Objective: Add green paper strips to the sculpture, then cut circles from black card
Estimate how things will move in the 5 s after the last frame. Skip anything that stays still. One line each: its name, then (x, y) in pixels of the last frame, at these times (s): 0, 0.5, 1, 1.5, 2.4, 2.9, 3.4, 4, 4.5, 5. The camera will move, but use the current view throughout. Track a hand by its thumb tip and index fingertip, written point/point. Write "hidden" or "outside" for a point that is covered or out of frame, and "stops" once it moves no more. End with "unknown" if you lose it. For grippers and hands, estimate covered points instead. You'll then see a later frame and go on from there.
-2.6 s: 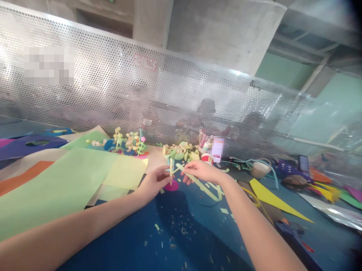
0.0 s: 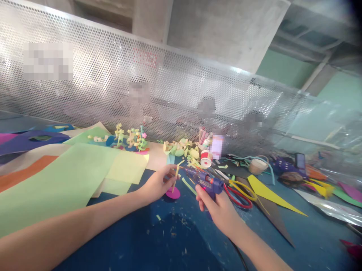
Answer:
long light green paper strip: (191, 187) (191, 187) (191, 187) (191, 187) (191, 187) (191, 187) (191, 187) (185, 184) (182, 175) (180, 175)
dark blue hot glue gun: (207, 182) (206, 183) (206, 185) (206, 185) (204, 186) (211, 185) (278, 215) (280, 230) stops
left hand: (177, 178)/(179, 170) (177, 178)/(178, 170) (177, 177)/(178, 170) (177, 177)/(178, 169) (177, 177)/(178, 169) (177, 178)/(178, 169) (179, 177)/(180, 176) (178, 177)/(179, 177) (176, 175)/(176, 176) (177, 177)/(176, 177)
right hand: (197, 188)/(199, 201) (196, 189)/(198, 200) (195, 189)/(198, 200) (195, 190)/(197, 201) (194, 191)/(198, 203) (200, 190)/(204, 203) (273, 219)/(278, 220) (188, 184)/(189, 186) (185, 176)/(182, 175) (184, 176)/(179, 175)

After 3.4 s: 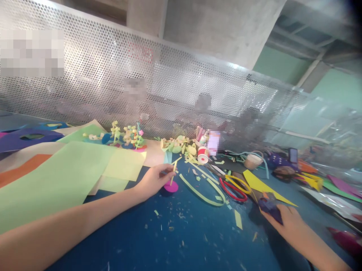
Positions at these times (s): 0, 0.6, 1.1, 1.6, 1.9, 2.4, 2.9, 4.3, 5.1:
long light green paper strip: (208, 201) (182, 178) (180, 169) (178, 169) (178, 170) (178, 172) (185, 177) (189, 194) (184, 197)
dark blue hot glue gun: (270, 207) (271, 220) stops
right hand: (266, 211)/(271, 211) (186, 180)/(186, 181) (182, 172)/(179, 172) (181, 172)/(176, 172) (181, 173)/(177, 170) (180, 173)/(176, 169) (177, 173)/(175, 171) (176, 167)/(176, 168) (176, 168)/(176, 169)

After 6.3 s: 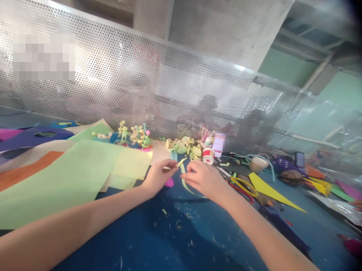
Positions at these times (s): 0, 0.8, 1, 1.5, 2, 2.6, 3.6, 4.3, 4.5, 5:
stick sculpture with pink round base: (173, 173) (179, 177) (181, 178) (183, 176) (181, 175) (181, 173) (178, 180) (186, 176) (185, 170) (184, 168)
long light green paper strip: (187, 188) (177, 191) (168, 181) (168, 183) (177, 166) (197, 170) (180, 209) (194, 168) (193, 164) (204, 166)
left hand: (177, 168)/(178, 165) (181, 181)/(181, 180) (183, 179)/(184, 179) (184, 173)/(188, 176) (182, 172)/(185, 179) (182, 171)/(182, 177) (182, 184)/(183, 184) (188, 180)/(187, 179) (187, 174)/(186, 171) (185, 173)/(185, 160)
right hand: (185, 178)/(183, 178) (182, 169)/(179, 168) (184, 162)/(179, 159) (189, 167)/(185, 166) (196, 173)/(196, 178) (209, 159)/(201, 170) (185, 186)/(187, 191) (194, 162)/(195, 163) (197, 163)/(200, 162) (196, 165)/(200, 168)

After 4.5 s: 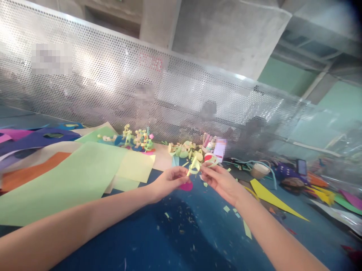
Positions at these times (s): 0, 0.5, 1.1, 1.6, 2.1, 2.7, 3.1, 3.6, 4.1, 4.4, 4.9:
stick sculpture with pink round base: (189, 174) (188, 172) (189, 171) (191, 169) (186, 163) (186, 161) (187, 162) (188, 161) (187, 158) (182, 157) (183, 158)
long light green paper strip: (196, 168) (207, 170) (206, 172) (205, 174) (199, 169) (205, 166) (206, 168) (206, 170) (212, 172) (219, 179) (207, 195)
left hand: (191, 178)/(189, 175) (189, 177)/(189, 164) (190, 176)/(192, 171) (191, 173)/(195, 172) (186, 168)/(187, 163) (188, 164)/(190, 165) (190, 165)/(190, 164) (190, 166)/(189, 165) (189, 164)/(188, 162) (183, 160)/(183, 157) (184, 161)/(184, 158)
right hand: (201, 167)/(203, 167) (200, 170)/(204, 172) (196, 172)/(196, 170) (192, 166)/(198, 166) (188, 164)/(192, 163) (193, 160)/(192, 163) (194, 161)/(193, 165) (194, 162)/(195, 166) (196, 166)/(197, 157) (200, 167)/(197, 163) (214, 177)/(193, 169)

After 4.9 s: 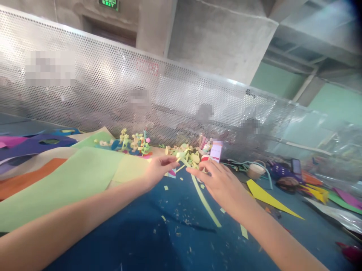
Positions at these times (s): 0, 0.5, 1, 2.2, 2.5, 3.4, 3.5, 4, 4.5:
stick sculpture with pink round base: (178, 160) (184, 172) (193, 188) (190, 165) (189, 163) (189, 162) (188, 162) (183, 156) (185, 156)
long light green paper strip: (201, 196) (185, 209) (189, 180) (204, 164) (202, 169) (202, 166) (202, 165) (199, 158) (197, 157)
left hand: (179, 164)/(179, 161) (185, 176)/(188, 174) (195, 193)/(196, 176) (191, 170)/(190, 166) (189, 169)/(188, 163) (188, 170)/(187, 163) (187, 169)/(187, 162) (181, 161)/(183, 157) (182, 161)/(184, 159)
right hand: (208, 178)/(187, 171) (188, 199)/(186, 201) (191, 171)/(189, 169) (198, 165)/(199, 163) (192, 168)/(197, 169) (191, 165)/(197, 163) (190, 163)/(196, 162) (188, 157)/(190, 157) (199, 167)/(198, 163)

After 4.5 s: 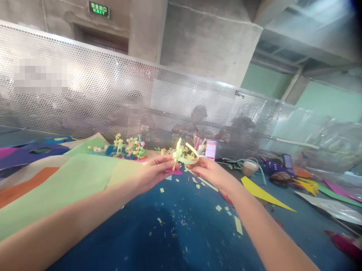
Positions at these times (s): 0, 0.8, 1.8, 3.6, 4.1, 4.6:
stick sculpture with pink round base: (176, 158) (185, 168) (182, 165) (175, 158) stops
long light green paper strip: (189, 158) (192, 171) (187, 166) (180, 158) (179, 164) (181, 166)
dark blue hot glue gun: (270, 226) (270, 226) (270, 226) (270, 226) (273, 222) (267, 217)
left hand: (174, 163)/(176, 161) (183, 175)/(184, 174) (179, 170)/(180, 168) (173, 163)/(173, 160) (174, 165)/(173, 162) (175, 165)/(175, 164)
right hand: (192, 168)/(191, 164) (195, 157)/(188, 150) (188, 160)/(187, 152) (255, 199)/(266, 212) (274, 227)/(289, 240) unknown

